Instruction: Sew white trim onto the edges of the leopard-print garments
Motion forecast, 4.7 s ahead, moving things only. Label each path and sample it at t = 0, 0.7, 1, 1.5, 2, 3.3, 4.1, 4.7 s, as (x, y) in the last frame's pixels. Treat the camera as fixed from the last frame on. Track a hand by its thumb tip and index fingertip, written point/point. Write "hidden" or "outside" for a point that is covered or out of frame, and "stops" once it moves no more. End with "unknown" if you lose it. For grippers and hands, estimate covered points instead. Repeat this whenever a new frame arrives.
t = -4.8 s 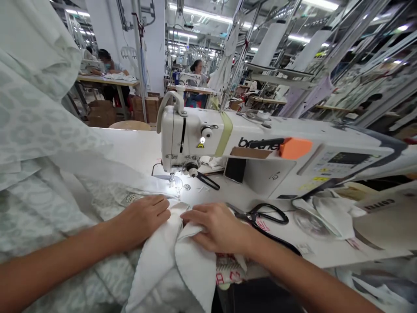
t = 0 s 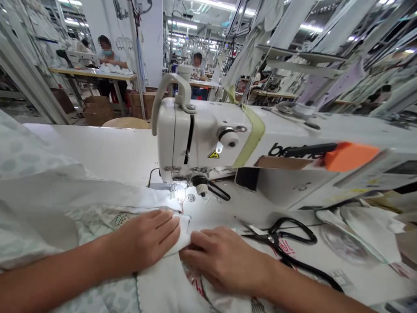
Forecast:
white fabric trim with scalloped edge: (168, 274) (177, 258) (176, 261) (175, 259) (177, 255) (186, 269) (176, 258) (176, 259)
pale green leopard-print garment: (65, 222) (85, 221) (86, 223) (80, 220) (107, 215) (88, 215) (71, 217) (84, 211)
left hand: (175, 236)/(181, 233) (165, 213)/(172, 211) (164, 212)/(167, 213) (164, 210)/(167, 214) (161, 208)/(173, 208) (166, 228)/(183, 219) (165, 227)/(178, 220) (160, 228)/(176, 223)
right hand: (194, 260)/(191, 259) (179, 198)/(185, 196) (179, 195)/(183, 200) (179, 196)/(181, 199) (174, 208)/(175, 203) (187, 229)/(190, 233) (178, 208)/(175, 208) (185, 211)/(174, 205)

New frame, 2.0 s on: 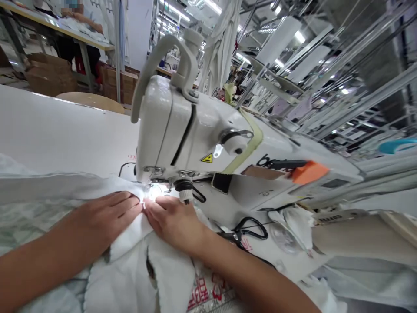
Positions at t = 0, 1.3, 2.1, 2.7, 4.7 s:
white fabric trim with scalloped edge: (145, 268) (154, 285) (143, 272) (144, 274) (122, 300)
pale green leopard-print garment: (46, 222) (25, 225) outside (5, 216) outside
left hand: (130, 213)/(145, 211) (134, 238)/(157, 225) (133, 236)/(150, 225) (126, 239)/(148, 229) (88, 190)/(127, 185)
right hand: (146, 211)/(147, 204) (160, 235)/(162, 238) (151, 211)/(147, 210) (158, 214)/(147, 206) outside

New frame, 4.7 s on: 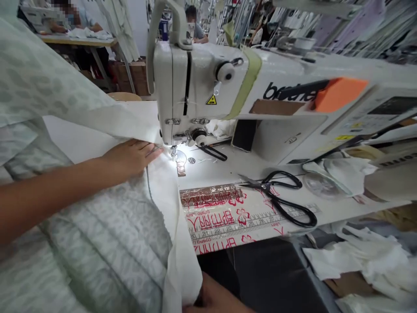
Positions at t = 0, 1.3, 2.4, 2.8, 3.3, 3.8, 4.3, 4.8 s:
white fabric trim with scalloped edge: (173, 217) (160, 223) (173, 211) (168, 200) (172, 197) (170, 190) (170, 187) (170, 187)
pale green leopard-print garment: (75, 209) (81, 186) (88, 188) (86, 180) (99, 161) (104, 163) (111, 154) (114, 153)
left hand: (135, 157)/(159, 152) (152, 229)/(171, 222) (166, 187)/(178, 180) (161, 182)/(174, 175) (168, 179)/(182, 171) (167, 179)/(183, 173) (170, 178)/(181, 177) (165, 178)/(177, 174)
right hand: outside/(171, 304) (166, 305)/outside (192, 225)/(184, 218) (193, 219)/(186, 214) (192, 222)/(196, 220) (195, 212)/(183, 203) (187, 200)/(187, 201) (188, 201)/(186, 201)

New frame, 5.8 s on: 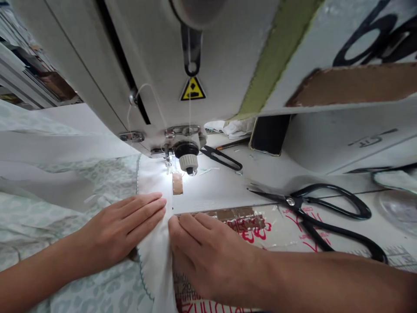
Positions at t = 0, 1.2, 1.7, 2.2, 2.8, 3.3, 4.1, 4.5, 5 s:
white fabric trim with scalloped edge: (156, 242) (151, 202) (161, 215) (152, 217) (144, 215) (142, 218) (156, 222) (157, 222) (165, 225)
pale green leopard-print garment: (59, 209) (55, 178) (73, 182) (66, 180) (63, 173) (66, 176) (65, 180) (67, 180) (61, 184)
left hand: (148, 229)/(167, 216) (146, 182)/(161, 178) (151, 204)/(168, 200) (142, 209)/(159, 203) (140, 188)/(150, 181) (140, 188)/(150, 183) (144, 207)/(160, 202) (148, 217)/(160, 206) (153, 215)/(169, 208)
right hand: (178, 250)/(178, 249) (174, 199)/(166, 193) (186, 184)/(173, 182) (183, 194)/(176, 193) (181, 188)/(170, 184) (184, 192)/(173, 187) (190, 199)/(181, 194) (182, 207)/(177, 206) (184, 206)/(179, 202)

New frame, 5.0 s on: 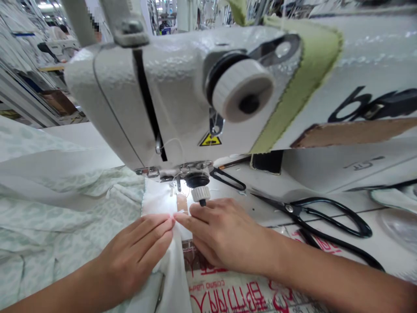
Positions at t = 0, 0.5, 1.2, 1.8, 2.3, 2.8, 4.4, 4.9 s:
white fabric trim with scalloped edge: (171, 256) (172, 236) outside outside outside hidden hidden outside
pale green leopard-print garment: (62, 217) (31, 217) outside outside outside hidden hidden outside
left hand: (159, 246)/(174, 235) (162, 225)/(171, 219) (107, 289)/(130, 263) outside unknown
right hand: (189, 232)/(184, 227) (190, 210)/(176, 201) outside unknown

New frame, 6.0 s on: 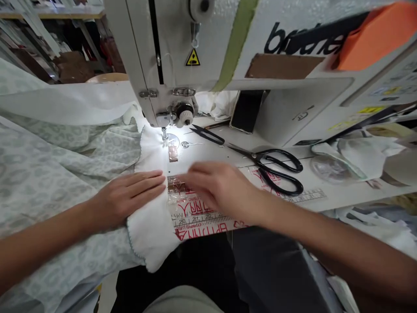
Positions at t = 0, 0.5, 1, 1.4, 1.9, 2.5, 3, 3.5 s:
white fabric trim with scalloped edge: (153, 209) (153, 172) (155, 172) (156, 174) (155, 175) (154, 160) (158, 169) (158, 169)
pale green leopard-print garment: (68, 178) (72, 156) (89, 145) (89, 149) (80, 148) (75, 137) (95, 143) (86, 142)
left hand: (146, 198)/(169, 187) (152, 203)/(172, 195) (140, 196)/(161, 188) (145, 201)/(166, 200) (143, 204)/(164, 201) (157, 180)/(171, 180) (154, 194)/(174, 188) (161, 197)/(177, 187)
right hand: (193, 183)/(177, 181) (174, 168)/(166, 167) (171, 176)/(169, 178) (171, 176)/(171, 179) (175, 164)/(168, 164) (177, 155)/(170, 152) (174, 154)/(169, 154) (176, 158)/(171, 160)

